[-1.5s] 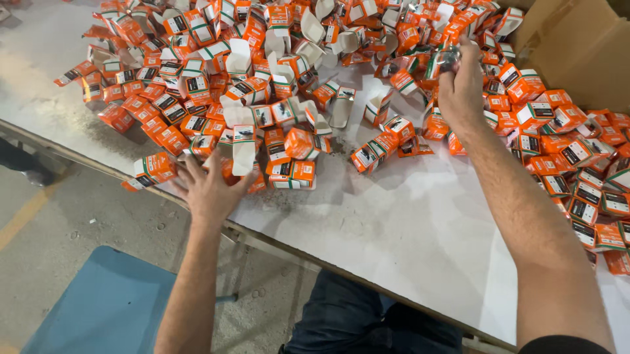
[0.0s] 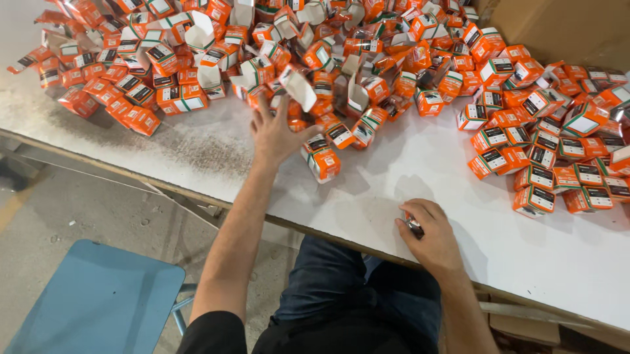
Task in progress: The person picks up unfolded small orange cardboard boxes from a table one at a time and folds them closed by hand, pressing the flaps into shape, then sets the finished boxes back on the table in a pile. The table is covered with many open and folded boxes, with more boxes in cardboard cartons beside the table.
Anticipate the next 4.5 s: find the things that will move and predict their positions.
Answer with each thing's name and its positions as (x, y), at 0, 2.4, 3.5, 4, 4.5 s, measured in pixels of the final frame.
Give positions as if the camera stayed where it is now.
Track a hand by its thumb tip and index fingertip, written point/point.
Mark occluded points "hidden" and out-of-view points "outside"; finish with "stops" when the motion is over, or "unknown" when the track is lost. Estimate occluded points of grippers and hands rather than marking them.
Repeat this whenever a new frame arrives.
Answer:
orange plastic packet with part: (413, 226) hidden hidden (441, 153) (408, 242)
left hand: (324, 128)/(287, 89) (330, 27)/(312, 5) (379, 195)/(384, 169) (337, 181)/(343, 154) (376, 233)/(378, 206)
right hand: (399, 222)/(403, 207) (417, 249)/(421, 232) (381, 114)/(374, 111) (433, 144)/(434, 130) (383, 235)/(396, 207)

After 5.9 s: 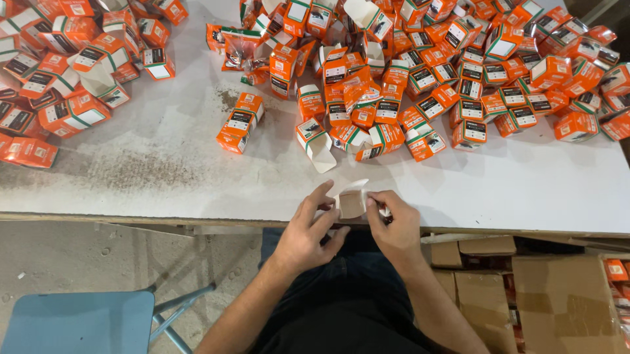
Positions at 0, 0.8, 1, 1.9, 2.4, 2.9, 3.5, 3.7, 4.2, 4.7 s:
small orange cardboard box: (350, 203) (348, 197) (353, 198) (358, 191) (351, 192) (352, 200) (351, 197) (356, 199) (548, 153) (548, 153)
small orange cardboard box: (315, 141) (315, 141) (315, 141) (315, 141) (315, 141) (315, 141) (315, 141) (315, 141) (327, 147) (300, 190)
orange plastic packet with part: (385, 211) (353, 194) (358, 200) (355, 187) hidden hidden hidden hidden hidden hidden
orange plastic packet with part: (361, 93) (361, 93) (361, 93) (361, 93) (361, 93) (361, 93) (361, 93) (361, 93) (361, 93) (364, 112)
left hand: (343, 229)/(336, 212) (346, 217)/(346, 177) (351, 216)/(350, 183) (346, 216)/(352, 192) (342, 215)/(347, 198) (339, 213)/(337, 193) (343, 216)/(343, 210) (342, 221)/(347, 210) (298, 155)/(321, 126) (311, 196)/(287, 169)
right hand: (367, 201)/(369, 194) (344, 217)/(343, 196) (356, 211)/(358, 190) (356, 216)/(360, 188) (357, 211)/(353, 191) (355, 217)/(352, 194) (354, 218)/(348, 199) (360, 219)/(356, 202) (395, 137)/(403, 111) (353, 129)/(366, 116)

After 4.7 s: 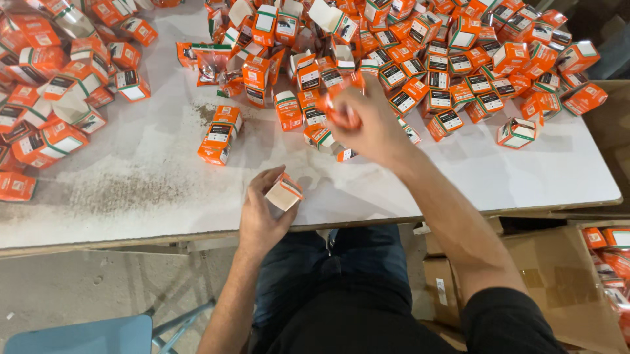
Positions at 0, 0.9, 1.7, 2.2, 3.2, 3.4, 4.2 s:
small orange cardboard box: (283, 194) (325, 201) (323, 189) (324, 189) (327, 191) (325, 190) (327, 186)
orange plastic packet with part: (340, 112) (353, 194) (385, 205) (366, 201) (329, 194) (328, 193) hidden
left hand: (298, 200)/(272, 176) (316, 205)/(315, 198) (332, 205)/(313, 181) (332, 206)/(315, 165) (336, 209)/(325, 183) (332, 210)/(320, 182) (326, 212)/(326, 196)
right hand: (332, 130)/(343, 116) (339, 191)/(339, 172) (360, 215)/(368, 201) (380, 189)/(373, 187) (333, 187)/(336, 179) (330, 195)/(332, 182) (334, 197)/(334, 182)

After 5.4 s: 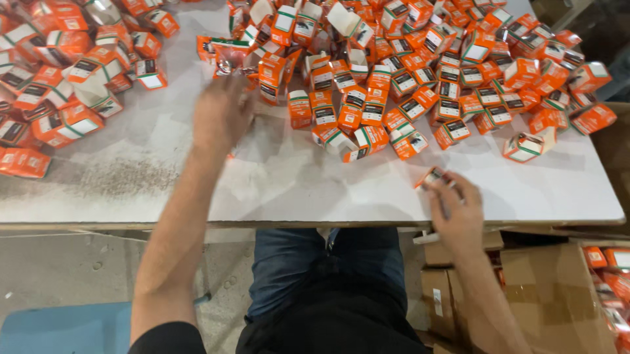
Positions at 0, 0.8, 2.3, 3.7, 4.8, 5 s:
small orange cardboard box: (433, 182) (516, 126) stops
small orange cardboard box: (334, 139) (334, 139) (342, 198) (333, 193) (346, 186) (343, 185)
orange plastic packet with part: hidden (366, 193) (367, 193) (365, 188) (344, 192) (341, 190)
left hand: (258, 99)/(252, 84) (359, 205)/(360, 203) (325, 217)/(331, 199) (339, 209)/(334, 168) (339, 209)/(336, 180) (338, 205)/(335, 181)
right hand: (430, 194)/(432, 183) (352, 219)/(375, 166) (350, 187)/(360, 180) (374, 210)/(364, 187) (349, 202)/(346, 183) (345, 196)/(342, 178)

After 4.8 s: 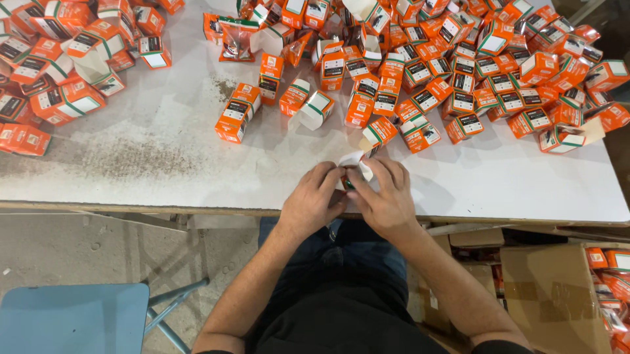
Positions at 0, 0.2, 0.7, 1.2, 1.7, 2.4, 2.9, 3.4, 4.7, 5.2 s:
small orange cardboard box: (352, 177) (349, 175) (354, 171) (350, 174) (352, 183) (409, 188) (517, 135) stops
small orange cardboard box: (378, 133) (378, 133) (378, 133) (378, 133) (378, 133) (378, 133) (378, 133) (377, 130) (342, 184) (346, 179)
orange plastic packet with part: (299, 48) (299, 48) (299, 48) (299, 48) (299, 48) (299, 48) (320, 56) hidden (369, 185) (386, 206)
left hand: (343, 200)/(341, 170) (342, 195)/(341, 171) (340, 197)/(349, 173) (338, 197)/(346, 183) (341, 197)/(334, 180) (312, 111)/(310, 97) (310, 65)/(307, 47) (355, 146)/(376, 136) (345, 198)/(330, 182) (341, 198)/(342, 166)
right hand: (354, 193)/(352, 174) (350, 187)/(347, 169) (351, 188)/(368, 158) (354, 187)/(354, 169) (352, 194)/(352, 177) (409, 199)/(408, 184) (413, 188)/(431, 169) (364, 193)/(368, 185) (358, 179)/(363, 172) (367, 221)/(380, 184)

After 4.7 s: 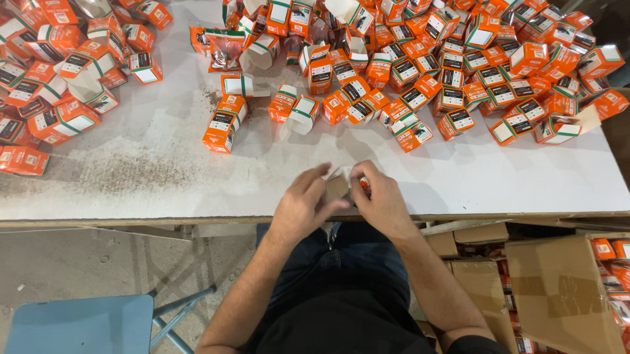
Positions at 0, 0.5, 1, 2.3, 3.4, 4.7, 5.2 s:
small orange cardboard box: (337, 187) (340, 181) (335, 178) (334, 182) (369, 185) (494, 134) (494, 134)
small orange cardboard box: (366, 108) (366, 108) (366, 108) (366, 108) (366, 108) (366, 108) (360, 152)
small orange cardboard box: (344, 100) (344, 100) (344, 100) (344, 100) (344, 100) (350, 89) (342, 120)
orange plastic packet with part: (364, 186) (382, 206) (340, 176) hidden hidden hidden hidden
orange plastic packet with part: (224, 51) (224, 51) (224, 51) (224, 51) (224, 51) (361, 191) hidden
left hand: (341, 201)/(325, 185) (337, 200)/(336, 169) (335, 200)/(335, 163) (333, 201)/(334, 187) (264, 114)/(261, 92) (351, 109)/(361, 93) (344, 143)/(357, 129)
right hand: (353, 181)/(358, 173) (364, 222)/(376, 184) (355, 198)/(342, 178) (346, 186)/(347, 171) (381, 198)/(378, 180) (368, 195)/(360, 180) (352, 165)/(373, 134)

